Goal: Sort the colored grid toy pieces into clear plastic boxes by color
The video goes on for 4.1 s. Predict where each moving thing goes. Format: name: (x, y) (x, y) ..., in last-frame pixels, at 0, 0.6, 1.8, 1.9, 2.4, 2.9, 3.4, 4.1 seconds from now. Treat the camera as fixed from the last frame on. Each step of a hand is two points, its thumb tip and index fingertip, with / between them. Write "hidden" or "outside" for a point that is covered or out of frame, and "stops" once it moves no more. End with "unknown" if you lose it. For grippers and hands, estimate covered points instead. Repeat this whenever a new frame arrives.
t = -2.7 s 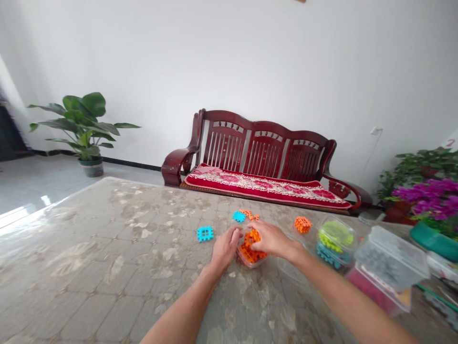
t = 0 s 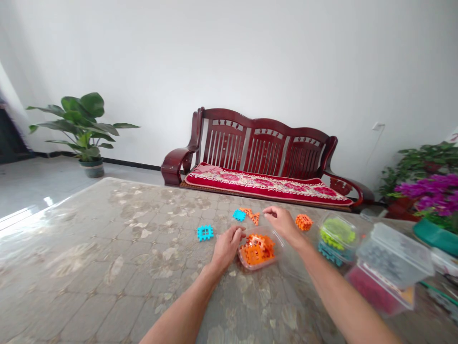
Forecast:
orange grid piece: (255, 219) (257, 220) (246, 244) (246, 245) (247, 245) hidden hidden hidden
stack of orange grid pieces: (303, 222) (303, 222) (303, 222) (303, 222) (303, 222) hidden hidden (280, 216)
right hand: (267, 215)/(261, 213) (258, 223)/(256, 218) (251, 240)/(248, 244) (249, 240)/(246, 245) (250, 241)/(248, 245) (296, 219)/(298, 211) (295, 223)/(297, 217) (279, 223)/(272, 210)

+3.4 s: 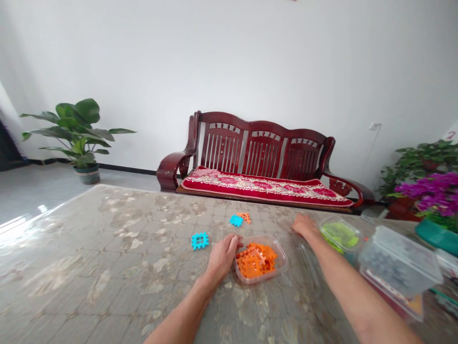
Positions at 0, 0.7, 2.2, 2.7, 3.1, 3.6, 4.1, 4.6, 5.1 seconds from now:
stack of orange grid pieces: hidden (277, 221) (260, 250) (259, 255) (255, 254) (250, 261) (254, 259) stops
orange grid piece: hidden hidden (303, 231) (303, 231) (303, 231) (303, 231) (303, 231) (303, 231) (290, 225)
right hand: (294, 227)/(296, 221) (276, 229)/(269, 215) (263, 263)/(250, 244) (263, 269)/(249, 248) (257, 264)/(246, 243) (257, 262)/(248, 254) (276, 227)/(269, 217) (281, 229)/(278, 226) (289, 227)/(288, 225)

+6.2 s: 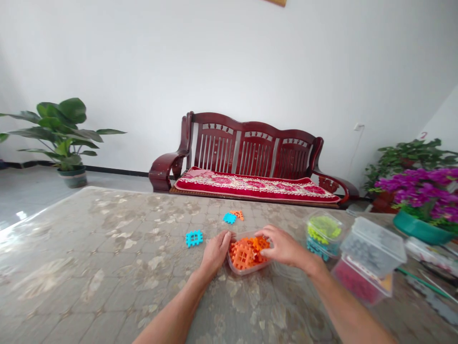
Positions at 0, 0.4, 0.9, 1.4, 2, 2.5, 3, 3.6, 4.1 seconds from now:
clear plastic box for orange pieces: (250, 256) (250, 255) (251, 255) (253, 258) (255, 267) (253, 268) (253, 269) (256, 269) (257, 270)
orange grid piece: (238, 215) (238, 215) (238, 215) (240, 219) (255, 226) (269, 260) (264, 267) hidden hidden
left hand: (229, 234)/(236, 238) (230, 233)/(236, 237) (229, 233)/(236, 239) (231, 234)/(238, 240) (234, 237)/(240, 247) (235, 238)/(241, 247) (243, 252)/(247, 254) (243, 250)/(241, 257) (245, 262)/(244, 258)
right hand: (266, 254)/(255, 240) (265, 251)/(255, 247) (251, 219)/(242, 210) (244, 224)/(242, 221) (263, 233)/(261, 233) (271, 268)/(265, 262) (272, 275)/(270, 277) (285, 242)/(283, 235) (287, 246)/(283, 241)

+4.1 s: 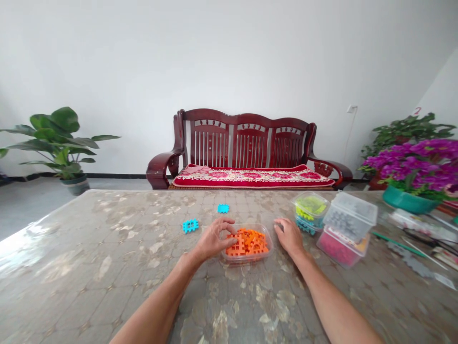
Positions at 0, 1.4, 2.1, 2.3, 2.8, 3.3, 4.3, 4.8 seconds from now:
clear plastic lid: (287, 246) (287, 246) (287, 246) (287, 246) (287, 246) (287, 246) (283, 244) (281, 238)
orange grid piece: (235, 245) (242, 241) (252, 217) (252, 226) (252, 230) (254, 232) hidden hidden
left hand: (235, 240)/(234, 237) (254, 233)/(259, 233) (244, 213)/(249, 209) (243, 222)/(249, 220) (245, 220)/(245, 225) (255, 229)/(252, 228) (232, 223)/(233, 215) (226, 226)/(224, 219)
right hand: (277, 225)/(274, 222) (281, 227)/(274, 223) (282, 228)/(275, 223) (282, 228)/(275, 222) (282, 227)/(275, 222) (282, 227)/(275, 222) (286, 228)/(277, 220) (285, 224)/(279, 219)

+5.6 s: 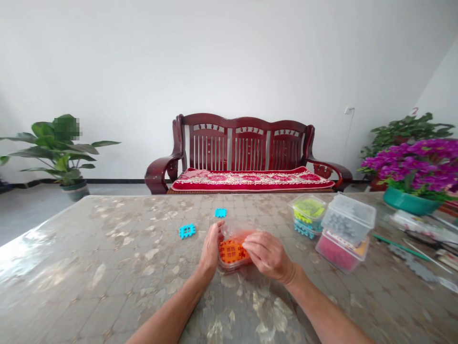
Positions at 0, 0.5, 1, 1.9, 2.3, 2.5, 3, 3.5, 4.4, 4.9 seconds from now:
clear plastic lid: (242, 234) (243, 240) (242, 227) (242, 242) (242, 243) (242, 242) (240, 241) (240, 240) (217, 224) (221, 225)
left hand: (215, 225)/(225, 223) (223, 235)/(221, 222) (223, 231)/(222, 219) (223, 249)/(230, 259) (222, 239)/(232, 238) (218, 241)/(228, 233) (221, 239)/(227, 231) (222, 234)/(219, 223) (201, 230)/(195, 222) (206, 232)/(201, 225)
right hand: (252, 250)/(241, 248) (262, 229)/(261, 217) (272, 218)/(266, 215) (265, 238)/(256, 223) (263, 237)/(252, 221) (262, 237)/(252, 221) (257, 227)/(252, 218) (258, 226)/(255, 219) (255, 234)/(252, 229) (241, 239)/(236, 231)

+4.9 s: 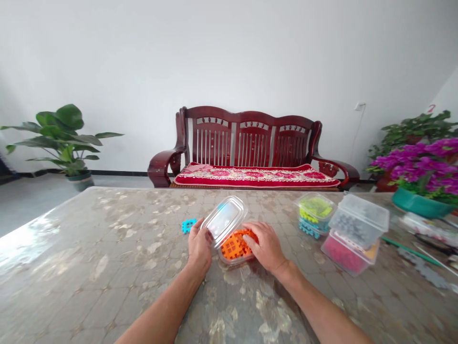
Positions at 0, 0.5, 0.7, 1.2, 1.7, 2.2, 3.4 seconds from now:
orange grid piece: (247, 233) (242, 232) (240, 232) (260, 220) stops
right hand: (245, 237)/(240, 227) (237, 234)/(233, 238) (244, 227)/(241, 231) (270, 215)/(267, 213) (236, 255)/(234, 245) (233, 254)/(228, 243) (235, 241)/(235, 245)

